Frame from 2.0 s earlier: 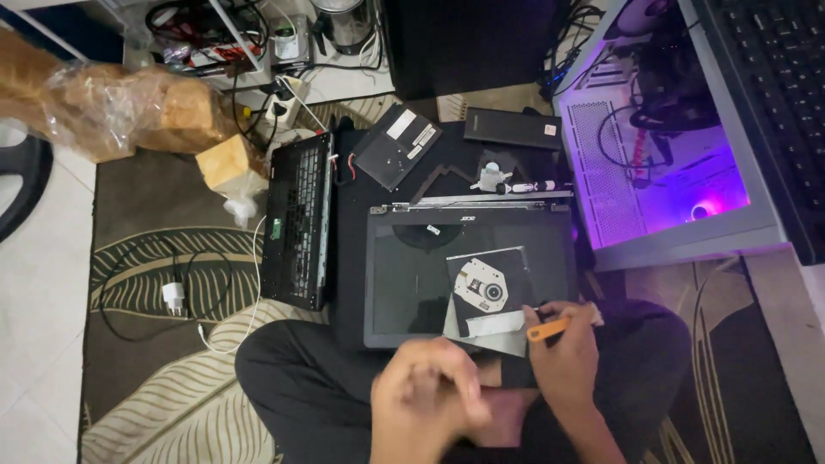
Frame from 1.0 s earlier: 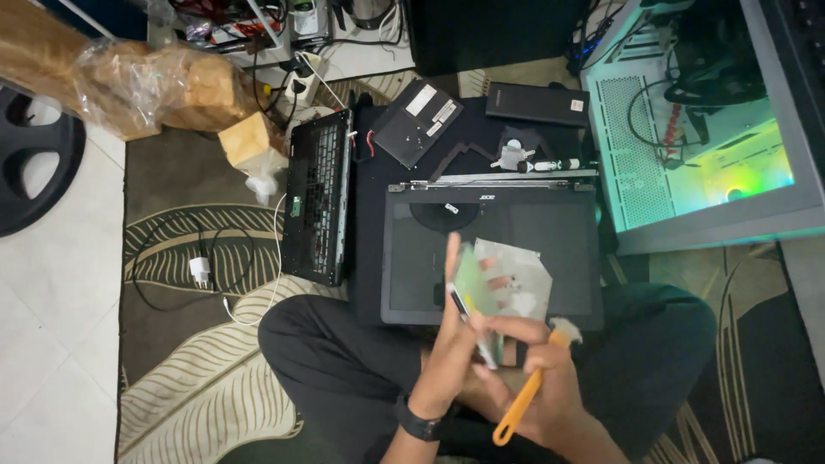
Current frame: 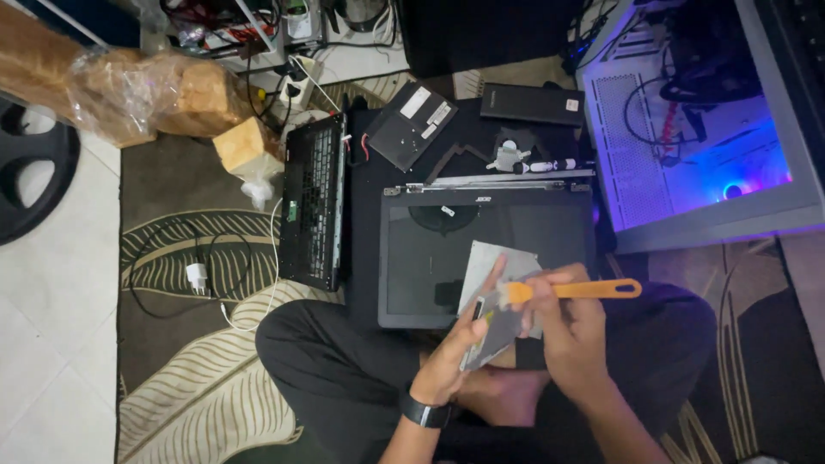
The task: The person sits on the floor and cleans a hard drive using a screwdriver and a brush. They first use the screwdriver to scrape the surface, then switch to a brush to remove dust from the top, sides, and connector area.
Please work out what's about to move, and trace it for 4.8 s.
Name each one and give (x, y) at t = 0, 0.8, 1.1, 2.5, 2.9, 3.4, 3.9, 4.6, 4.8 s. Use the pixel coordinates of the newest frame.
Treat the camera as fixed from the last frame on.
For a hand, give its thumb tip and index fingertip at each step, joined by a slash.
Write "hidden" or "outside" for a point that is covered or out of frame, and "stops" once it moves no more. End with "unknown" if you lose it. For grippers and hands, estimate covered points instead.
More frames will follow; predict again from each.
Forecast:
slim silver and black optical drive: (492, 325) (464, 311) (471, 305) (479, 319) (483, 327) (461, 325) (473, 344) (476, 333) (460, 319)
orange-handled brush: (570, 290) (587, 265) (600, 273) (541, 353) (552, 302) (543, 321) (577, 302) (580, 351) (542, 371)
left hand: (486, 323)/(506, 263) (397, 279)/(455, 244) (408, 274)/(466, 244) (450, 304)/(484, 266) (424, 288)/(494, 262) (410, 304)/(463, 267) (440, 309)/(463, 283) (452, 316)/(440, 280) (449, 340)/(447, 283)
right hand: (542, 283)/(539, 290) (564, 257)/(551, 258) (572, 265)/(562, 261) (512, 346)/(507, 339) (522, 302)/(513, 301) (524, 319)/(517, 328) (551, 300)/(534, 302) (522, 343)/(561, 361) (484, 379)/(480, 349)

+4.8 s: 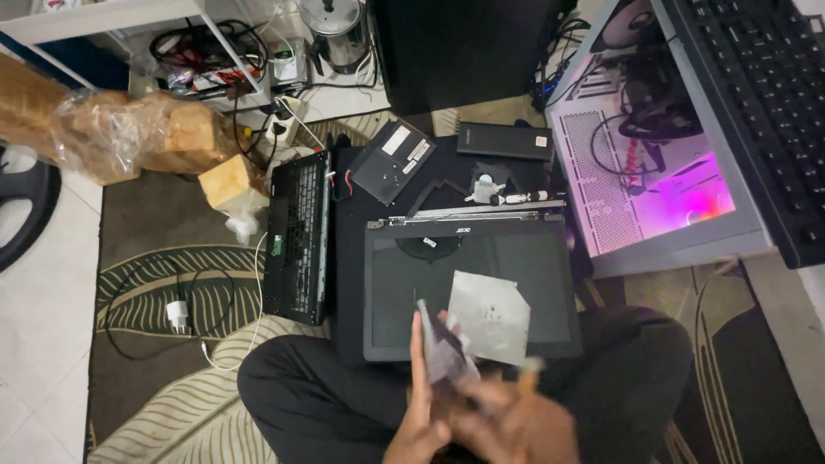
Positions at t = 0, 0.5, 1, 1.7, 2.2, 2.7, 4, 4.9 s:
slim silver and black optical drive: (445, 352) (460, 363) (466, 367) (451, 351) (461, 362) (447, 351) (479, 339) (471, 317)
orange-handled brush: (526, 402) (526, 351) (497, 383) (480, 414) (534, 345) (484, 396) (555, 329) (556, 313)
left hand: (434, 373)/(431, 317) (401, 340)/(459, 316) (409, 341)/(460, 329) (428, 375)/(407, 318) (403, 337)/(457, 308) (387, 331)/(439, 297) (460, 335)/(458, 306) (458, 309)/(448, 281)
right hand: (469, 412)/(465, 382) (504, 348)/(504, 354) (489, 368)/(484, 369) (459, 403)/(466, 401) (516, 347)/(508, 351) (468, 382)/(468, 374) (515, 330)/(550, 344) (522, 314)/(551, 328)

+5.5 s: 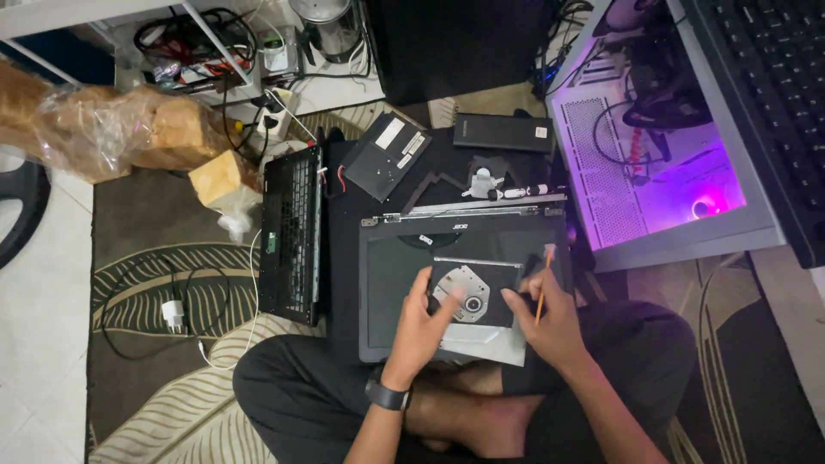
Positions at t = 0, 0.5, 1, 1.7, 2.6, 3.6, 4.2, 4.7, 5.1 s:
left hand: (453, 288)/(453, 273) (473, 294)/(452, 260) (468, 296)/(446, 263) (451, 280)/(457, 262) (457, 284)/(451, 256) (453, 284)/(449, 251) (462, 289)/(452, 256) (468, 294)/(450, 258) (461, 290)/(451, 259)

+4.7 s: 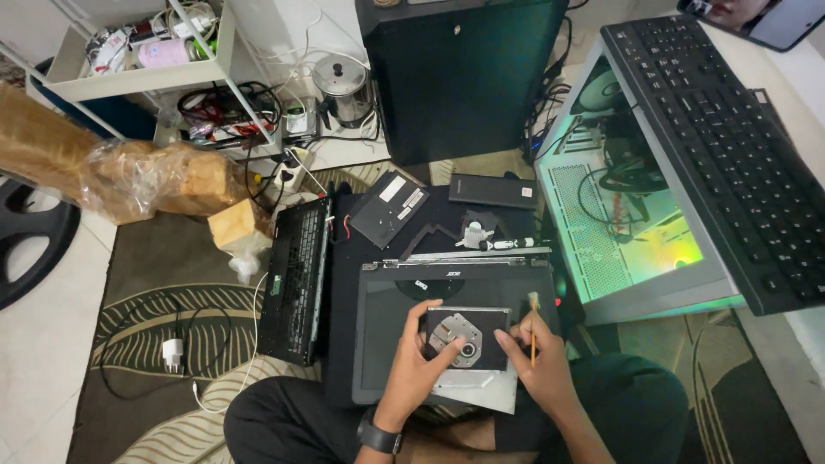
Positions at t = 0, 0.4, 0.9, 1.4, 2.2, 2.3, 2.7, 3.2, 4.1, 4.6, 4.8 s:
left hand: (459, 337)/(444, 302) (452, 332)/(445, 303) (450, 330)/(444, 300) (458, 337)/(444, 298) (442, 328)/(436, 291) (448, 330)/(438, 292) (441, 327)/(441, 295) (459, 341)/(446, 302) (456, 340)/(446, 309) (465, 347)/(444, 304) (463, 342)/(443, 302)

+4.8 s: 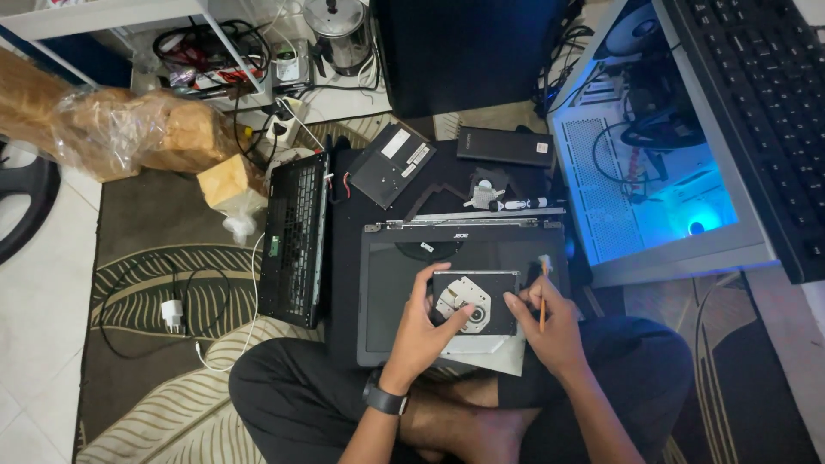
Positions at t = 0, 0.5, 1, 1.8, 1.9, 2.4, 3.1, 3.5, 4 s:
slim silver and black optical drive: (474, 311) (470, 299) (468, 297) stops
orange-handled brush: (543, 295) (586, 288) (538, 309) (519, 323) (522, 317) (525, 310) (532, 307) (530, 307) (523, 305)
right hand: (510, 298)/(538, 315) (525, 296)/(562, 276) (505, 301)/(506, 287) (486, 311)/(484, 308) (488, 310)/(486, 306) (489, 303)/(491, 298) stops

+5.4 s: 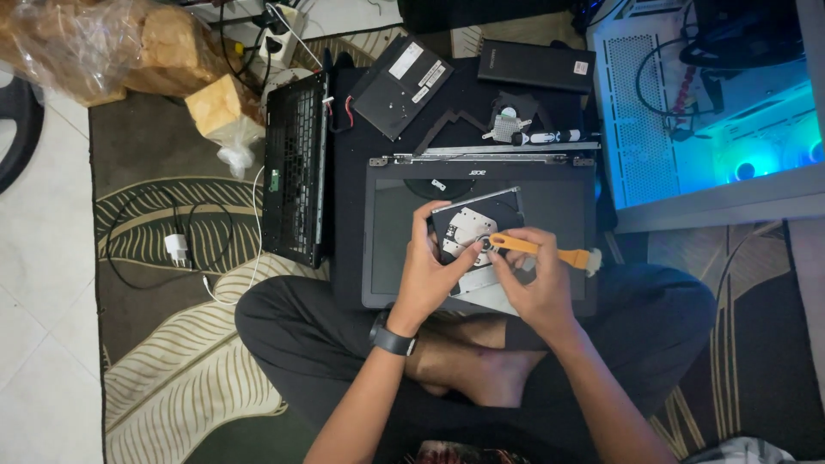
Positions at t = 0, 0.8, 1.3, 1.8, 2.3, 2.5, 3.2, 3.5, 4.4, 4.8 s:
slim silver and black optical drive: (480, 238) (479, 239) (480, 238) (438, 228) (354, 314) (364, 331) (389, 377) (389, 349) (516, 280) (514, 266)
orange-handled brush: (545, 251) (544, 251) (544, 251) (579, 251) (560, 242) (545, 247) (544, 247) (544, 247) hidden hidden
left hand: (479, 245)/(449, 203) (480, 247)/(449, 203) (480, 247)/(449, 203) (420, 222)/(400, 195) (333, 306)/(320, 275) (357, 327)/(336, 295) (382, 368)/(366, 330) (388, 352)/(364, 304) (490, 274)/(467, 224) (524, 300)/(456, 218)
right hand: (492, 256)/(511, 233) (495, 255)/(510, 238) (494, 254)/(509, 237) (575, 253)/(549, 236) (582, 268)/(543, 236) (570, 263)/(547, 235) (413, 244)/(429, 245) (422, 237)/(434, 239) (554, 201)/(561, 198) (550, 200)/(559, 198)

